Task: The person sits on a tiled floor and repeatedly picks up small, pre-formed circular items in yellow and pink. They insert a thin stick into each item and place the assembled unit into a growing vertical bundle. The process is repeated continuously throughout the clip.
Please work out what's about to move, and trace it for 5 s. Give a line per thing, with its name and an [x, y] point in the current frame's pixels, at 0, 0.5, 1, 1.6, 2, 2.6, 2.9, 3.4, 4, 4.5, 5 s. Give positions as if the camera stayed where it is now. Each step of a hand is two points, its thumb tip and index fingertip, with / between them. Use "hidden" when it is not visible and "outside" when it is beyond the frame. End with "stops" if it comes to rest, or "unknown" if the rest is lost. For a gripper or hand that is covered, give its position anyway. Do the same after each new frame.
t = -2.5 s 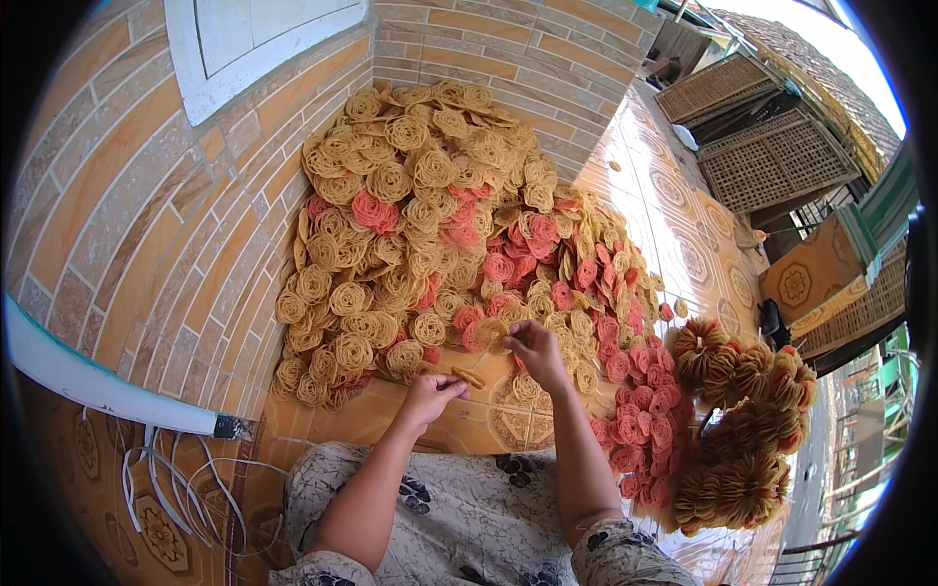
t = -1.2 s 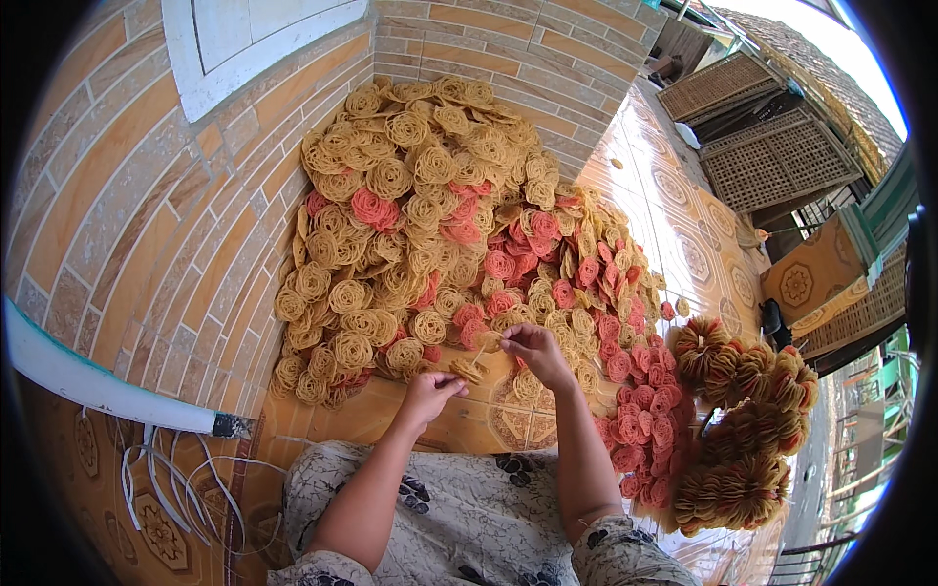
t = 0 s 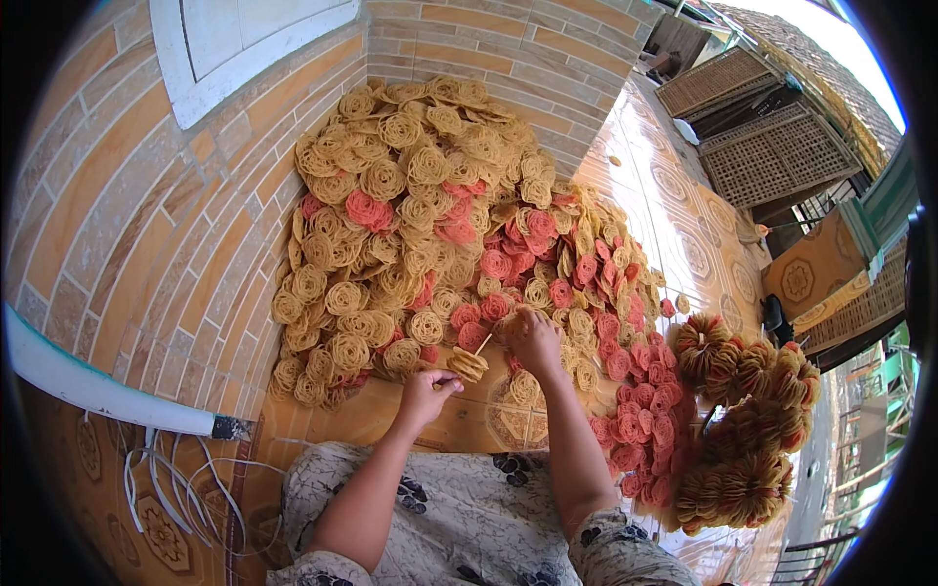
thin stick with threaded crackers: [467, 365] [465, 361] [468, 363] [470, 362] [467, 359] [473, 363] [471, 365] [455, 350] [465, 361] stops
yellow spiral cracker: [510, 327] [486, 330] [495, 329] [487, 329] hidden hidden hidden hidden hidden hidden hidden
yellow spiral cracker: hidden [496, 374] [496, 374] [496, 374] [495, 371] [497, 338] [490, 346] hidden hidden hidden hidden
yellow spiral cracker: hidden hidden hidden hidden hidden hidden hidden [492, 361] [487, 340] [495, 330] [487, 336]
left hand: [459, 381]/[459, 380] [459, 377]/[460, 376] [459, 381]/[459, 380] [462, 381]/[464, 377] [454, 378]/[454, 375] [459, 384]/[459, 381] [458, 384]/[458, 380] [443, 370]/[443, 369] [451, 383]/[452, 381] stops
right hand: [504, 337]/[523, 317] [494, 327]/[496, 335] [506, 327]/[509, 324] [497, 327]/[501, 325] [500, 382]/[498, 355] [510, 336]/[511, 335] [502, 341]/[502, 343] [493, 366]/[498, 342] [498, 341]/[501, 336] [506, 331]/[511, 328] [497, 342]/[499, 335]

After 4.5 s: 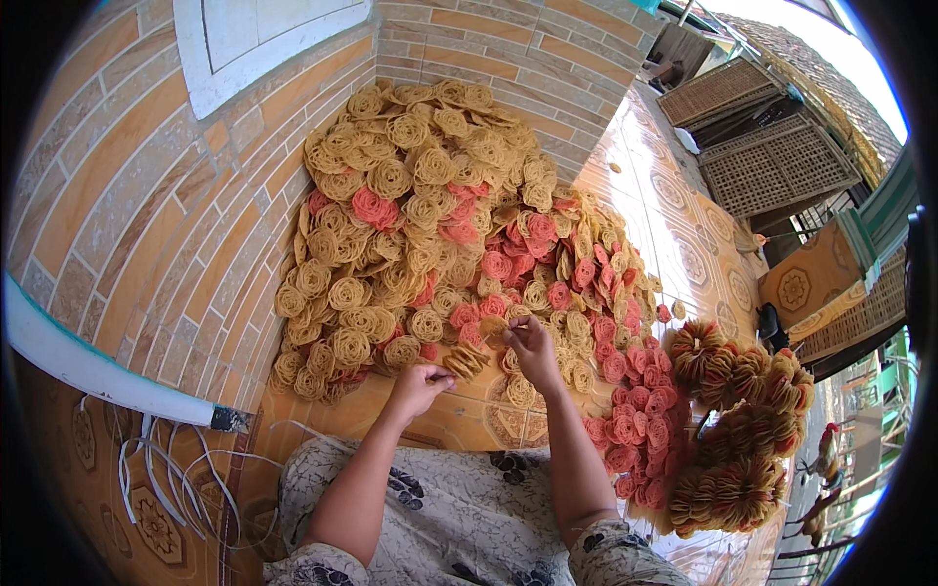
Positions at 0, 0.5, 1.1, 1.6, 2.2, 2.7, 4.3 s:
thin stick with threaded crackers: [466, 360] [467, 360] [465, 401] [453, 398] [447, 386] stops
pink spiral cracker: hidden hidden [471, 337] [471, 337] [480, 327] [482, 321] [492, 317]
left hand: [452, 381]/[452, 377] [456, 380]/[457, 378] [465, 380]/[469, 379] [467, 370]/[466, 364] [451, 370]/[457, 372] [450, 368]/[457, 371] [458, 372]/[464, 376]
right hand: [505, 331]/[510, 328] [496, 341]/[498, 334] [472, 352]/[482, 344] [484, 328]/[500, 328] [489, 327]/[492, 328] [494, 323]/[494, 323] [502, 321]/[502, 321]

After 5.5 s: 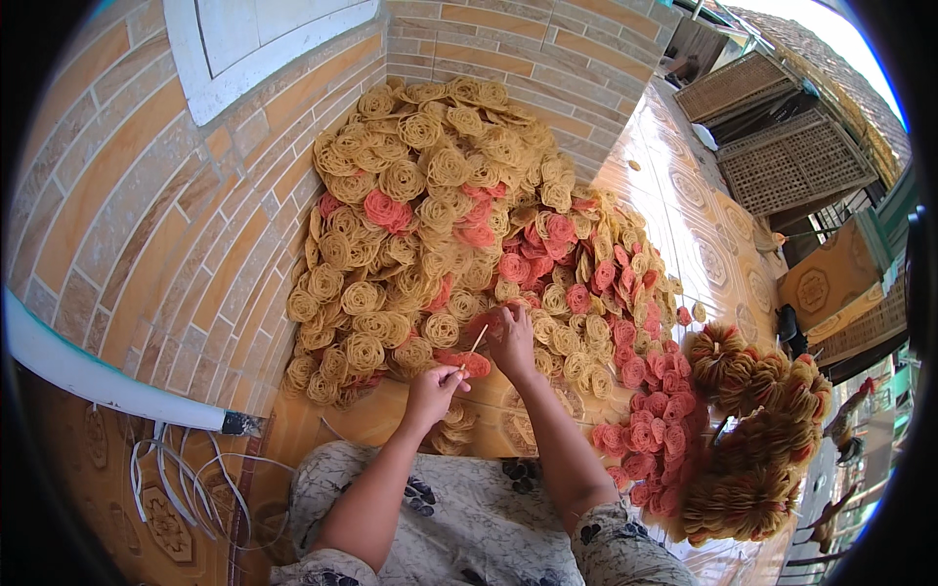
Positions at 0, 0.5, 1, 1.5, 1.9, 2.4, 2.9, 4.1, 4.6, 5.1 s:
thin stick with threaded crackers: [463, 369] [465, 367] [486, 379] [488, 378] [486, 373] stops
yellow spiral cracker: hidden hidden [539, 329] [514, 333] [486, 364] hidden hidden hidden hidden hidden
yellow spiral cracker: hidden hidden hidden hidden hidden hidden hidden [515, 372] [514, 375] [512, 338]
left hand: [459, 373]/[464, 374] [457, 373]/[468, 376] [478, 385]/[482, 386] [482, 384]/[484, 385] [477, 382]/[480, 382] stops
right hand: [496, 323]/[499, 305] [490, 341]/[488, 336] [536, 334]/[540, 331] [524, 332]/[518, 334] [517, 347]/[534, 323] [513, 342]/[520, 339] [521, 340]/[531, 328] [526, 331]/[526, 334] [512, 354]/[522, 345] [525, 330]/[524, 332]

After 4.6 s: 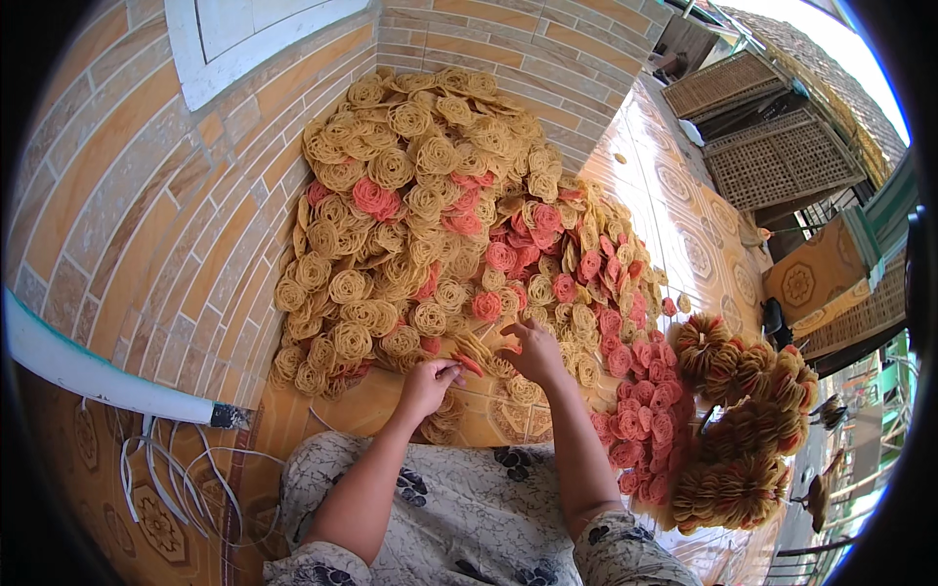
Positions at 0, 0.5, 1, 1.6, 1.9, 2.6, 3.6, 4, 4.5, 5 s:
thin stick with threaded crackers: [471, 356] [474, 357] [475, 355] [482, 364] [478, 358] [470, 348] [474, 362] [465, 379] [449, 377] [455, 367]
yellow spiral cracker: [501, 363] [499, 327] [488, 333] hidden hidden hidden hidden hidden hidden hidden
yellow spiral cracker: hidden hidden hidden [537, 334] [512, 333] [488, 329] hidden hidden hidden hidden
yellow spiral cracker: hidden hidden hidden hidden hidden hidden hidden hidden [463, 300] [452, 347]
left hand: [458, 368]/[461, 369] [464, 370]/[465, 371] [462, 373]/[471, 375] [467, 379]/[471, 381] [466, 373]/[469, 374] [456, 365]/[459, 366] [445, 344]/[438, 326] [467, 362]/[471, 363] [438, 352]/[446, 357] [445, 360]/[448, 360]
right hand: [499, 342]/[509, 334] [512, 318]/[511, 320] [507, 324]/[504, 322] [536, 339]/[541, 327] [524, 323]/[524, 323] [504, 316]/[508, 307] [483, 339]/[494, 328] [482, 317]/[501, 311] [474, 311]/[473, 311] [499, 307]/[502, 297]

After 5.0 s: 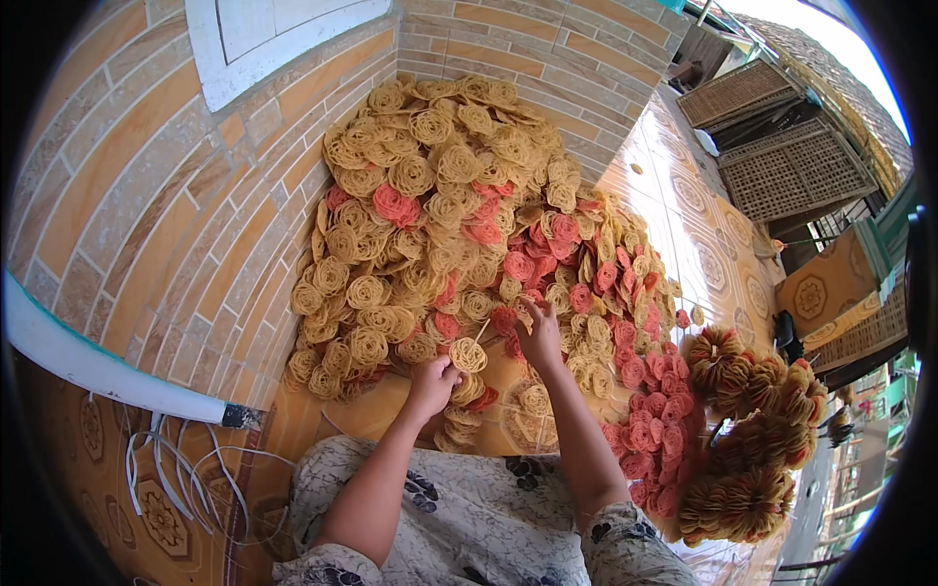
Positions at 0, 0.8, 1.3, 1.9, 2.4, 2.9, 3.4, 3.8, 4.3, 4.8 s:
thin stick with threaded crackers: [469, 375] [473, 384] [474, 384] [477, 380] [475, 379] [477, 378] [481, 372] [484, 384] [471, 389] [491, 397]
pink spiral cracker: [503, 319] [502, 324] [501, 326] [481, 361] [481, 362] [481, 360] hidden hidden hidden hidden
pink spiral cracker: [516, 346] [516, 346] [516, 346] [520, 346] [505, 330] [508, 329] [490, 352] hidden hidden hidden
yellow spiral cracker: hidden hidden hidden hidden hidden hidden hidden hidden [535, 392] [526, 354]
left hand: [460, 368]/[463, 368] [467, 373]/[470, 371] [466, 373]/[468, 370] [469, 375]/[470, 371] [470, 375]/[470, 371] [469, 375]/[470, 371] [470, 368]/[471, 363] [490, 377]/[489, 366] [468, 362]/[470, 357] [498, 391]/[492, 391]
right hand: [515, 316]/[518, 306] [515, 324]/[518, 323] [512, 328]/[519, 326] [521, 350]/[532, 336] [514, 332]/[517, 325] [518, 330]/[520, 324] [497, 334]/[494, 336] [504, 338]/[508, 342] [541, 396]/[555, 376] [533, 357]/[534, 353]

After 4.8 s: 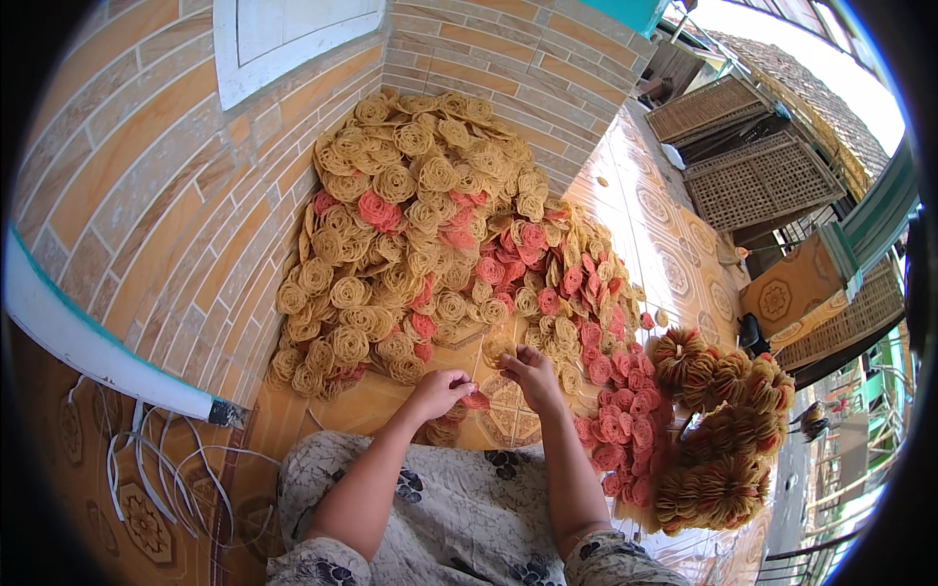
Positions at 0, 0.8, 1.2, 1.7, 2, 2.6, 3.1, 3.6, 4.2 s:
yellow spiral cracker: [498, 353] [502, 344] [506, 338] [499, 339] [500, 342] [494, 350] [467, 376] hidden hidden
yellow spiral cracker: hidden hidden hidden hidden hidden hidden [524, 346] [507, 349] [474, 373]
right hand: [505, 355]/[506, 352] [509, 344]/[513, 344] [511, 344]/[516, 343] [504, 348]/[513, 344] [506, 348]/[512, 344] [503, 354]/[510, 348] [513, 354]/[519, 348] [506, 360]/[500, 348] [529, 340]/[537, 330]

